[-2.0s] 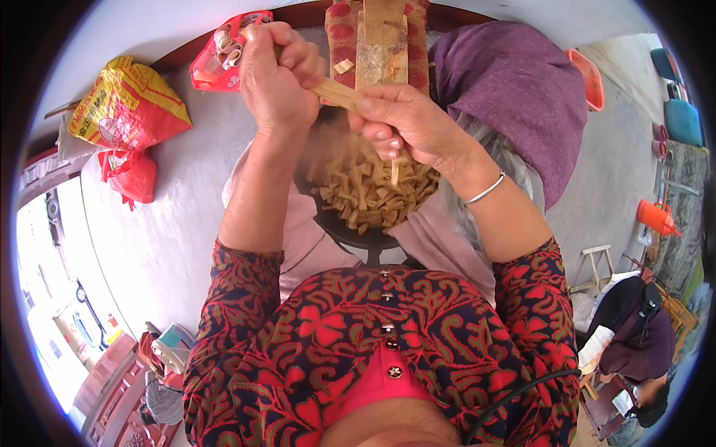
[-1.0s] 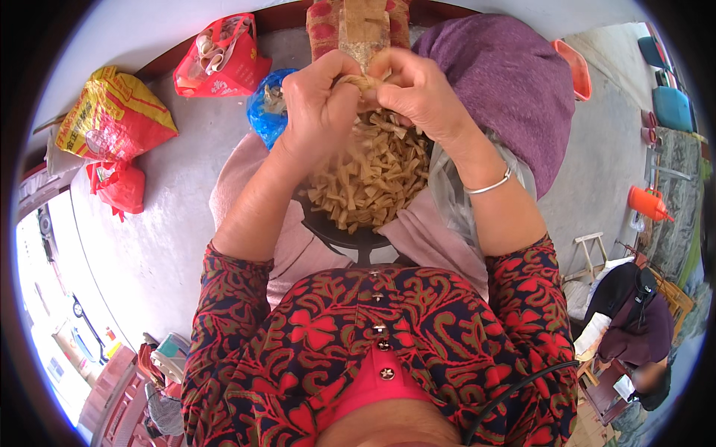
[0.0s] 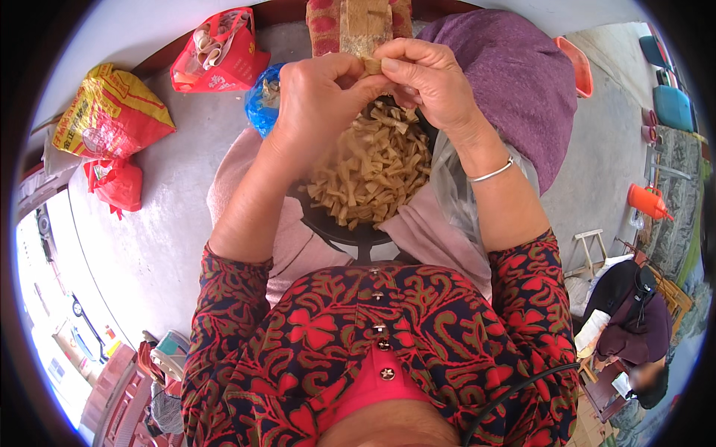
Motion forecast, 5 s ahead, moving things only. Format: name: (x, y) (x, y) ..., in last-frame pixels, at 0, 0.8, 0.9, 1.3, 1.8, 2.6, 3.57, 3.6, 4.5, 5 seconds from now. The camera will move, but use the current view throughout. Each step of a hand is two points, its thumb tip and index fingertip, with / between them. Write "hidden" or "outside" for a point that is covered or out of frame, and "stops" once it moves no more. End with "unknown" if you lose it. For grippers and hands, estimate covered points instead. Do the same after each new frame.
short tan tofu-skin strip: (373, 66) (377, 93) (374, 91) (363, 32) (399, 32) (359, 35) (310, 142) (303, 141) (378, 198) (388, 240)
left hand: (385, 79)/(355, 84) (375, 100)/(362, 96) (368, 106)/(361, 99) (349, 39)/(340, 29) (398, 74)/(379, 42) (342, 43)/(334, 28) (198, 39)/(206, 25) (193, 45)/(203, 30) (359, 217)/(357, 203) (394, 289)/(400, 286)
right hand: (384, 57)/(369, 65) (386, 84)/(396, 93) (388, 83)/(402, 91) (383, 29)/(386, 34) (400, 16)/(384, 16) (383, 33)/(383, 33) (318, 136)/(323, 136) (311, 133)/(314, 130) (389, 187)/(393, 201) (401, 262)/(413, 280)

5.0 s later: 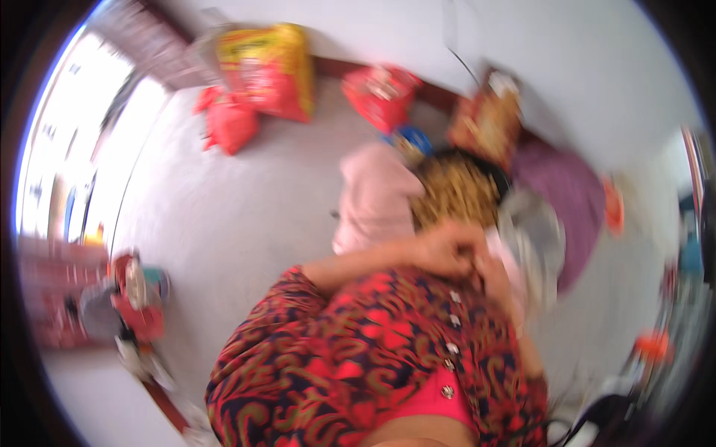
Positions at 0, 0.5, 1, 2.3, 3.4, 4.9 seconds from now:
short tan tofu-skin strip: (482, 229) (476, 259) hidden hidden hidden hidden
purple cloth: (565, 201) (565, 201) (565, 201) (593, 217) (591, 224) (622, 263)
translucent plastic bag: (531, 240) (531, 240) (531, 240) (535, 267) (554, 250) (554, 250)
left hand: (473, 266)/(481, 260) (470, 258)/(471, 255) (478, 265)/(484, 253) (560, 246)/(558, 237) (578, 199)/(581, 188) (619, 163)/(623, 185)
right hand: (479, 257)/(478, 283) (488, 260)/(483, 280) (490, 253)/(487, 273) (606, 230)/(604, 224) (585, 214)/(581, 211) (669, 90)/(648, 71)

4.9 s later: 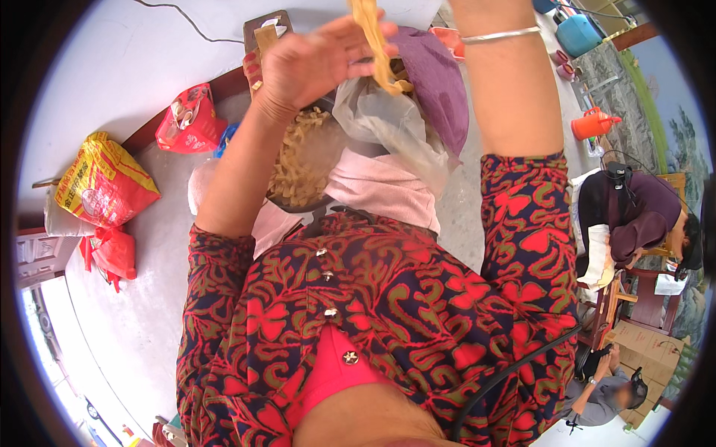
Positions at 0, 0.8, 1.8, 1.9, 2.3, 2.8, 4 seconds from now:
long tan tofu-skin strip: (375, 45) (281, 62) (327, 110) (319, 117) (278, 88) (277, 107) (236, 76)
purple cloth: (436, 78) (436, 78) (385, 42) (379, 42) (357, 49) stops
translucent plastic bag: (389, 123) (389, 123) (389, 123) (389, 123) (389, 123) (372, 122) (347, 136)
left hand: (339, 7)/(372, 18) (146, 106)/(148, 111) (261, 92)/(277, 110) (275, 100)/(288, 120) (312, 127)/(310, 138) (369, 145)/(375, 140) (195, 57)/(212, 54)
right hand: outside (402, 11)/(405, 21) (397, 64)/(403, 63) (385, 70)/(399, 73) (266, 82)/(257, 96) outside (240, 70)/(244, 86)

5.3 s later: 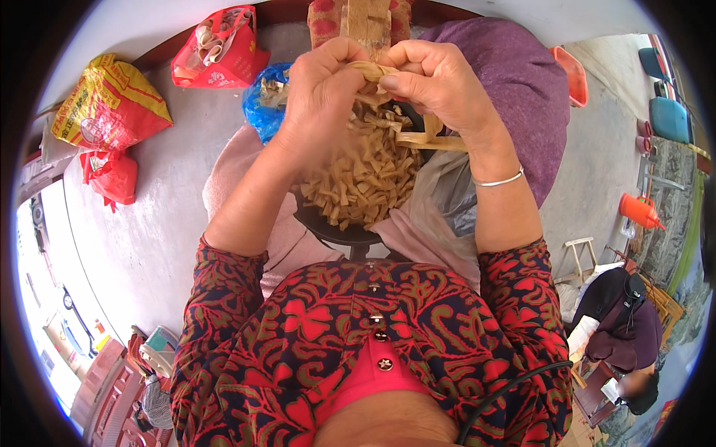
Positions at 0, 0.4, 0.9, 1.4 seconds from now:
long tan tofu-skin strip: (375, 76) (379, 57) (379, 59) (390, 69)
left hand: (360, 67)/(363, 70) (370, 67)/(363, 67) (341, 56)/(331, 84) (348, 69)/(332, 92)
right hand: (384, 79)/(378, 78) (389, 60)/(375, 56) (400, 61)/(392, 65) (410, 63)/(412, 81)

